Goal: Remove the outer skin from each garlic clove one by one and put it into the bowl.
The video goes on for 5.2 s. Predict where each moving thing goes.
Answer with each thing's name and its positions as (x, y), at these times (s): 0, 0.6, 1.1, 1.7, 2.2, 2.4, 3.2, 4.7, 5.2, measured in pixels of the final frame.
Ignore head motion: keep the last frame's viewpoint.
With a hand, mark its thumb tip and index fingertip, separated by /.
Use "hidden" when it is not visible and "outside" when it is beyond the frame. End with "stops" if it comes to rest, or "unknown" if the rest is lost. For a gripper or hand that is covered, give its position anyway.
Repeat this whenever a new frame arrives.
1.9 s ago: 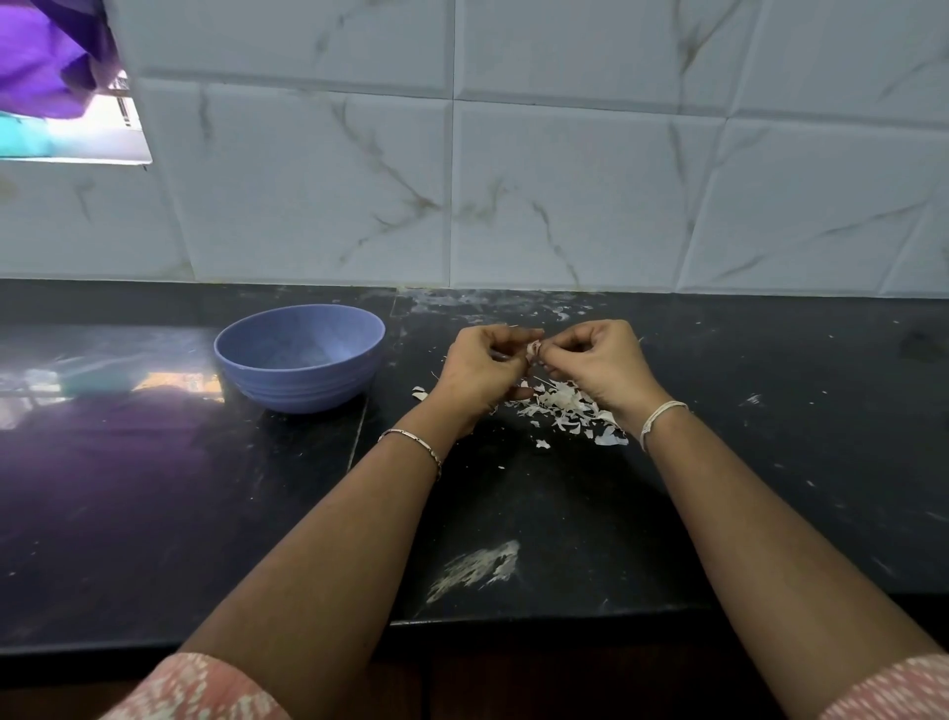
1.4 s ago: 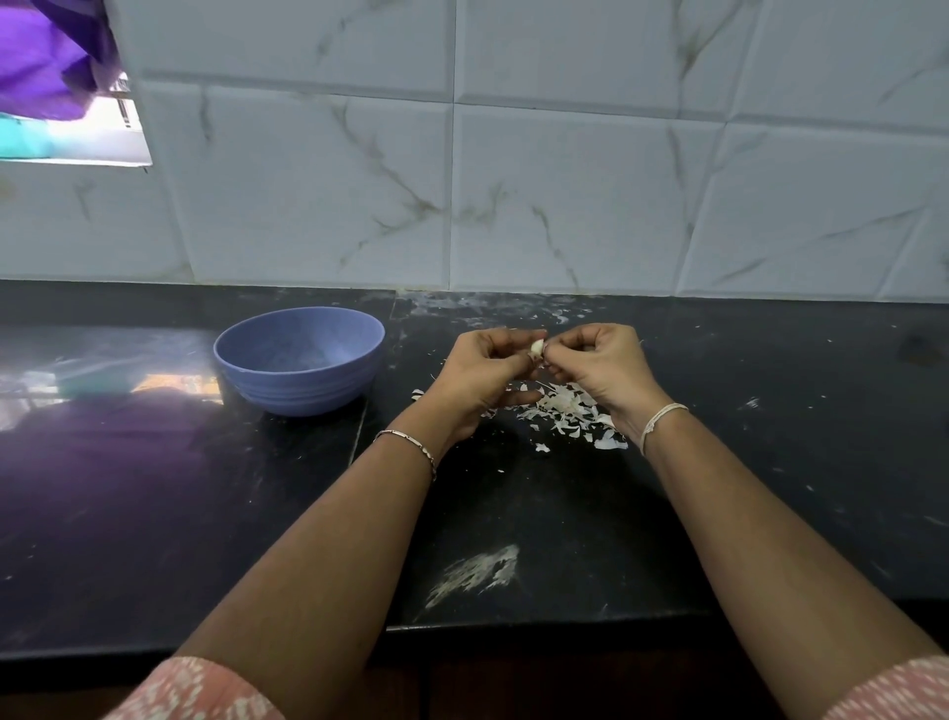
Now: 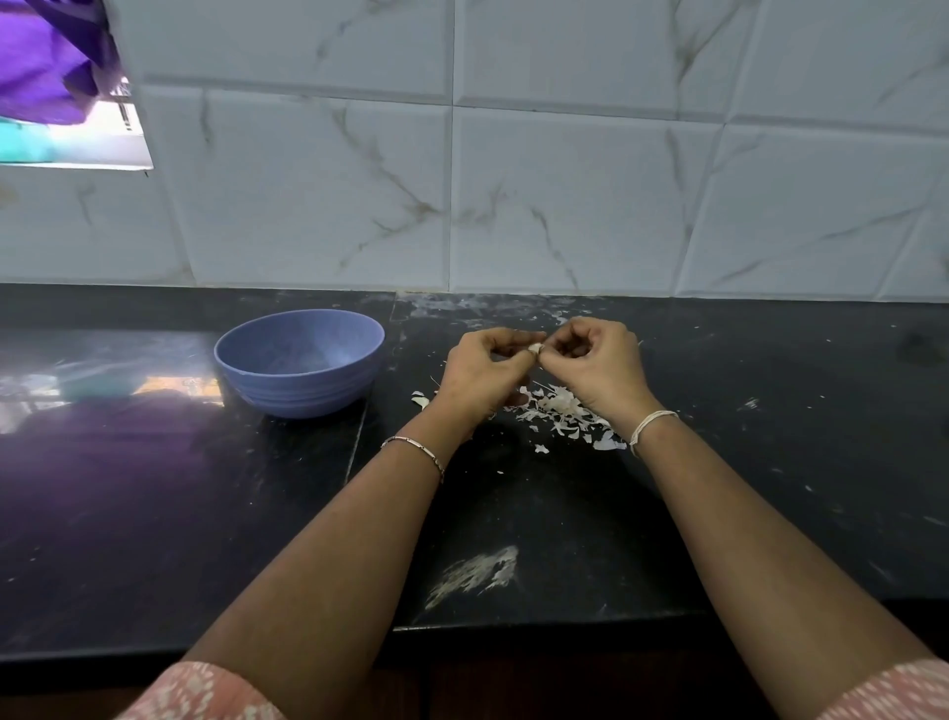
left hand: (535, 351)/(543, 340) (535, 353)/(530, 337) (532, 354)/(530, 350) (538, 347)/(527, 346) (532, 348)/(529, 351) (530, 343)/(527, 346) (535, 355)/(534, 349) (530, 349)/(535, 347) (524, 351)/(532, 358)
right hand: (540, 353)/(543, 353) (544, 332)/(552, 345) (537, 350)/(535, 346) (537, 344)/(532, 338) (539, 343)/(543, 333) (562, 336)/(557, 333) (536, 346)/(536, 351) (544, 345)/(541, 348) (541, 352)/(543, 354)

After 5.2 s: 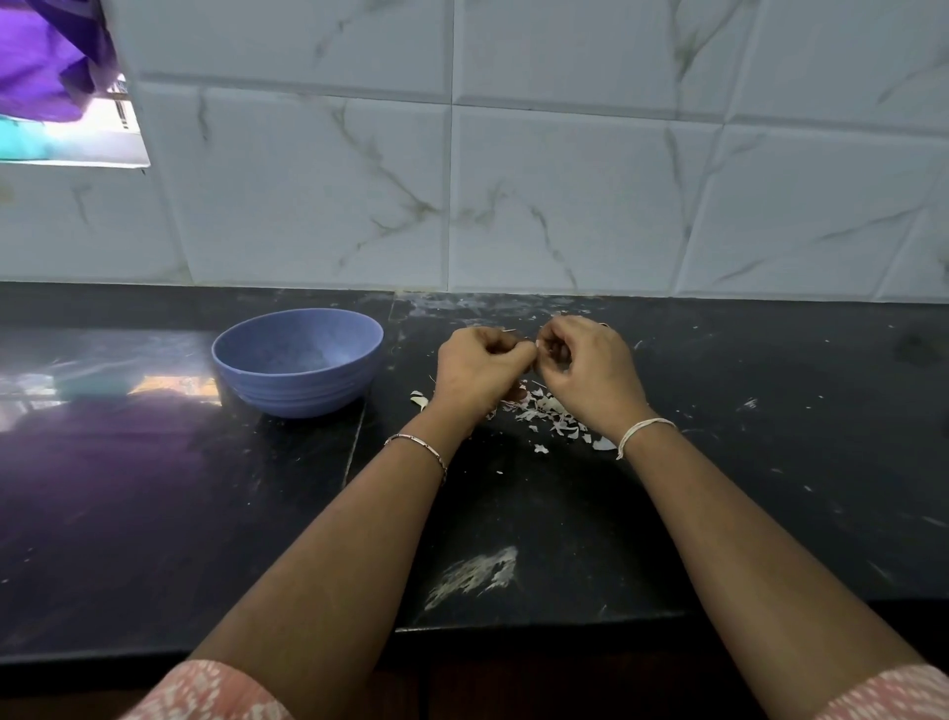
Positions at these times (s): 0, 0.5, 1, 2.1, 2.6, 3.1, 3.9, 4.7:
small white garlic clove: (534, 347) (523, 335) (532, 346) (527, 338) (523, 336) (386, 281) hidden hidden
left hand: (524, 351)/(532, 358) (521, 344)/(524, 346) (534, 352)/(539, 354) (529, 341)/(527, 341) (523, 340)/(515, 341) (431, 282)/(425, 280) (418, 328)/(418, 327) (445, 363)/(461, 354)
right hand: (541, 352)/(543, 354) (550, 352)/(563, 359) (542, 350)/(533, 342) (559, 372)/(543, 369) (546, 361)/(551, 370) (534, 362)/(526, 350) (457, 402)/(461, 394) (527, 361)/(533, 352)

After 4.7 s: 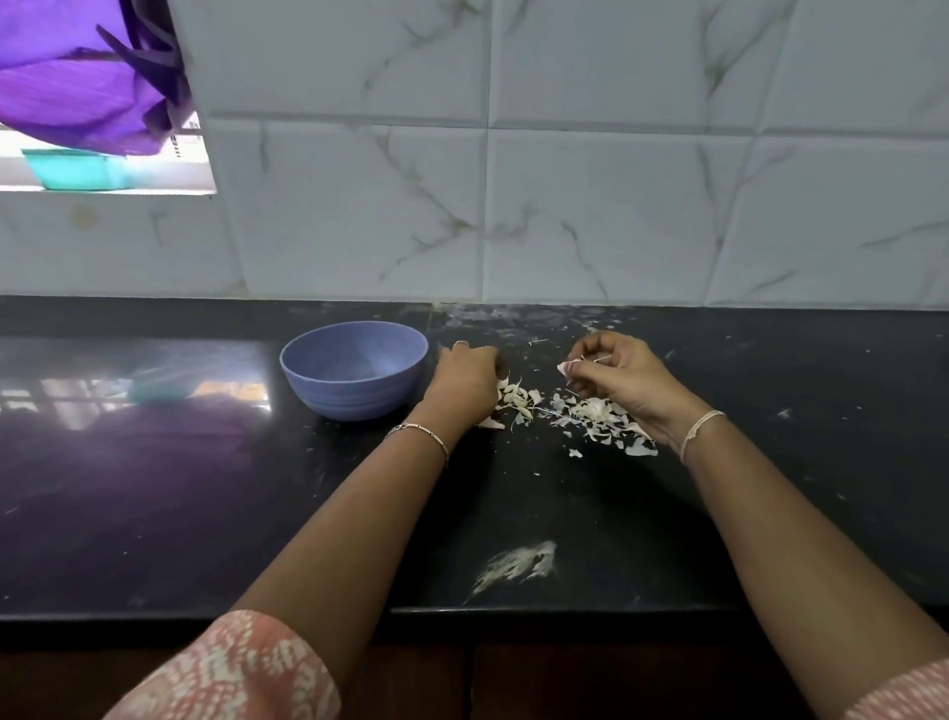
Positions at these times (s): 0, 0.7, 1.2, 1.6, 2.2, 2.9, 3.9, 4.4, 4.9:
slender white garlic clove: (566, 367) (609, 343) (551, 404) (580, 388) (549, 439) (563, 366) (535, 410) (526, 390) (553, 401)
left hand: (483, 371)/(497, 363) (584, 381)/(575, 368) (518, 394)/(524, 389) (521, 394)/(531, 384) (475, 367)/(497, 355) (502, 404)/(511, 385) (522, 400)/(519, 365) (531, 397)/(525, 396) (508, 397)/(511, 408)
right hand: (561, 370)/(567, 362) (604, 343)/(606, 339) (549, 403)/(550, 402) (583, 385)/(579, 382) (547, 443)/(552, 436) (567, 360)/(569, 364) (540, 407)/(541, 408) (532, 388)/(530, 383) (560, 406)/(559, 399)

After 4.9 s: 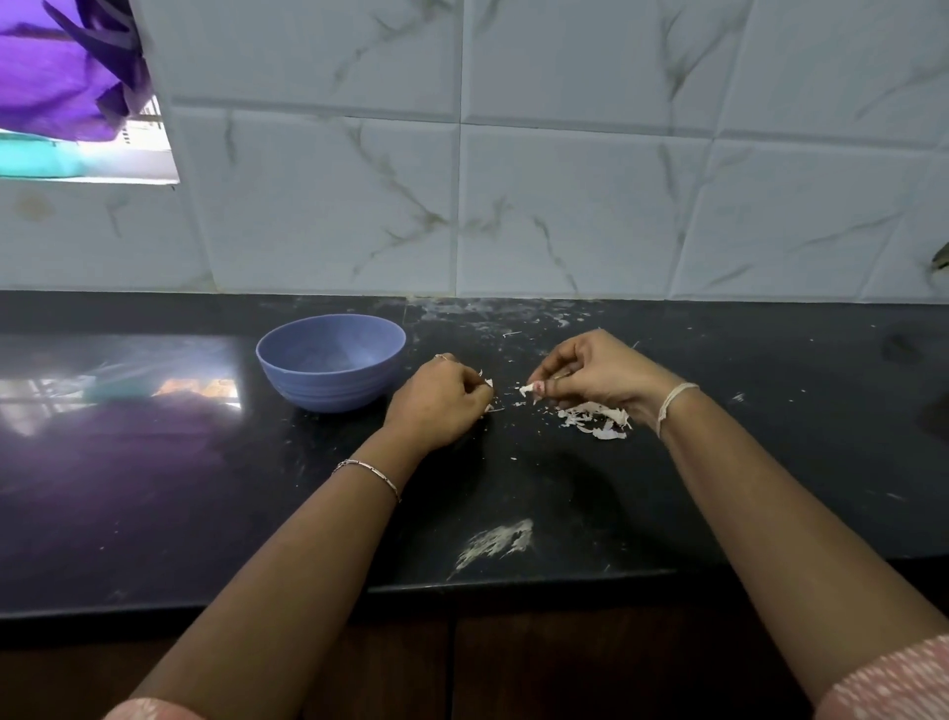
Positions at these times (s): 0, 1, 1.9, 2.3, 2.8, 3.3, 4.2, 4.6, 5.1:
slender white garlic clove: (528, 389) (517, 342) (530, 333) (530, 329) (516, 328) (523, 336) (529, 334) (525, 328) (538, 344)
left hand: (485, 386)/(487, 397) (517, 366)/(508, 344) (534, 343)/(529, 334) (533, 340)/(526, 333) (520, 337)/(520, 319) (524, 340)/(523, 335) (522, 332)/(524, 329) (516, 328)/(518, 325) (529, 345)/(533, 341)
right hand: (535, 394)/(533, 388) (520, 336)/(520, 349) (529, 336)/(533, 327) (530, 335)/(536, 326) (557, 357)/(554, 356) (535, 338)/(531, 338) (542, 333)/(530, 345) (548, 345)/(541, 346) (537, 348)/(538, 336)

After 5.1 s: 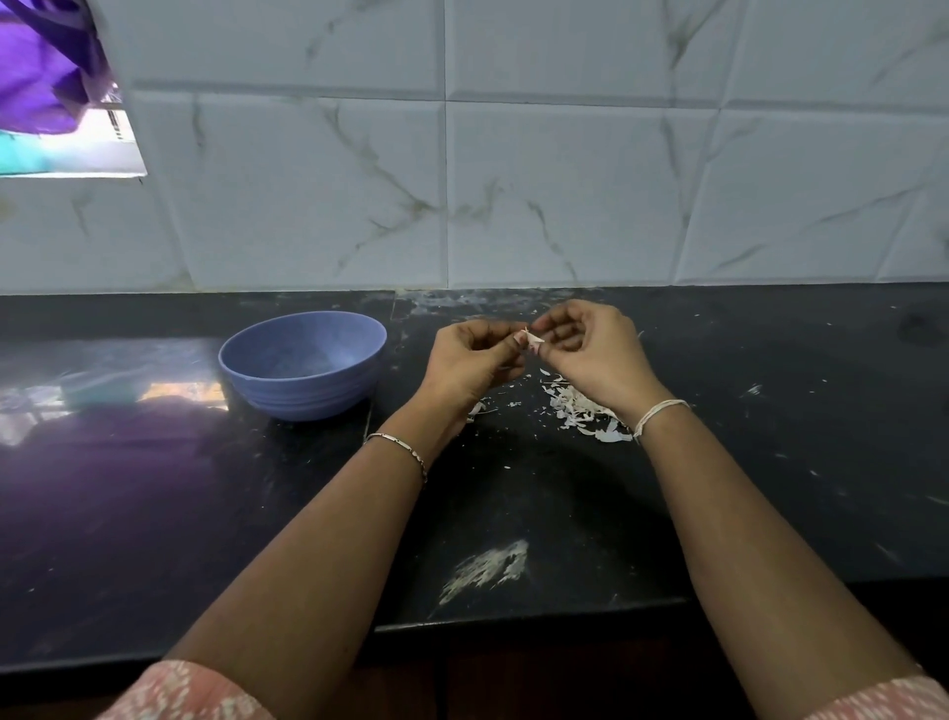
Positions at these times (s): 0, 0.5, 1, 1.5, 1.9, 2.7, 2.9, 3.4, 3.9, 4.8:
slender white garlic clove: (532, 338) (531, 330) (548, 306) (541, 322) (527, 326) (520, 326) (517, 327) (519, 316) (540, 305) (533, 323)
left hand: (523, 340)/(527, 335) (526, 338)/(527, 332) (522, 331)/(529, 341) (533, 325)/(535, 321) (524, 327)/(526, 327) (515, 328)/(510, 336) (508, 330)/(507, 335) (513, 327)/(507, 336) (516, 328)/(512, 354) (524, 333)/(529, 321)
right hand: (531, 342)/(533, 330) (536, 338)/(538, 331) (547, 315)/(552, 310) (545, 332)/(543, 330) (566, 312)/(551, 323) (531, 337)/(525, 331) (525, 339)/(522, 332) (520, 329)/(520, 324) (542, 316)/(536, 312) (529, 333)/(535, 326)

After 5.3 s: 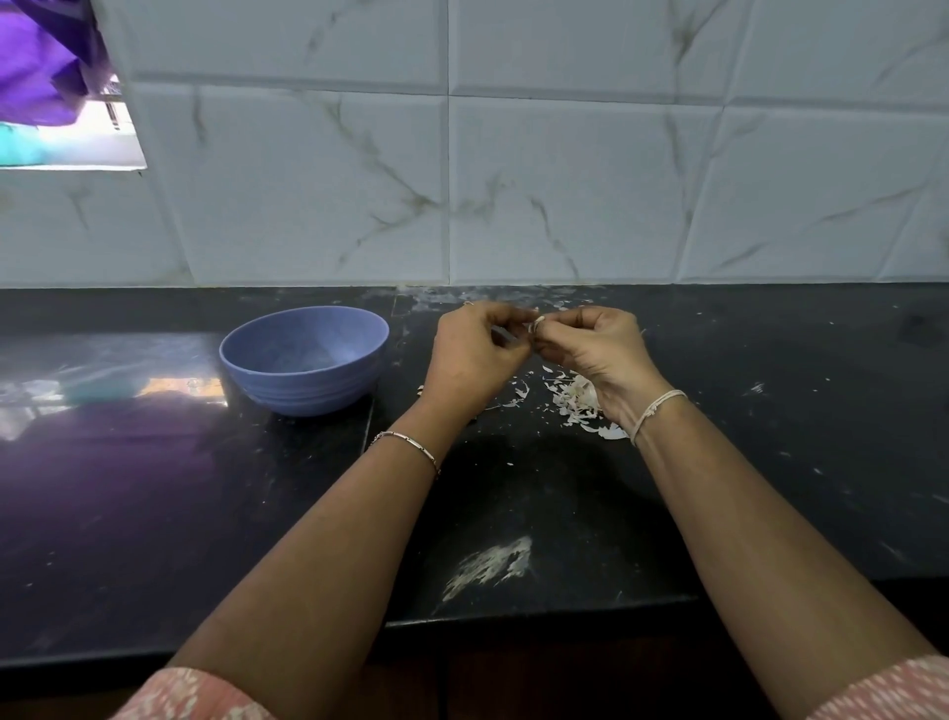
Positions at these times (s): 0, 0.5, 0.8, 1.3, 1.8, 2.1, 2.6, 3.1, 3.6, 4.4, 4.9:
slender white garlic clove: (535, 324) (533, 330) (535, 334) (534, 335) (532, 332) (531, 333) (533, 336) (530, 339) (526, 350) (527, 345) (528, 343)
left hand: (524, 334)/(537, 314) (529, 342)/(534, 322) (524, 349)/(533, 328) (519, 348)/(536, 326) (523, 340)/(534, 323) (528, 345)/(534, 331) (534, 344)/(540, 331) (531, 346)/(542, 330) (525, 350)/(533, 339) stops
right hand: (531, 331)/(537, 328) (529, 342)/(534, 336) (529, 347)/(536, 341) (526, 343)/(537, 340) (526, 339)/(535, 336) (530, 343)/(546, 321) (532, 343)/(545, 336) (531, 343)/(542, 338) (531, 351)/(536, 352) (537, 346)/(543, 350) (533, 342)/(536, 341)

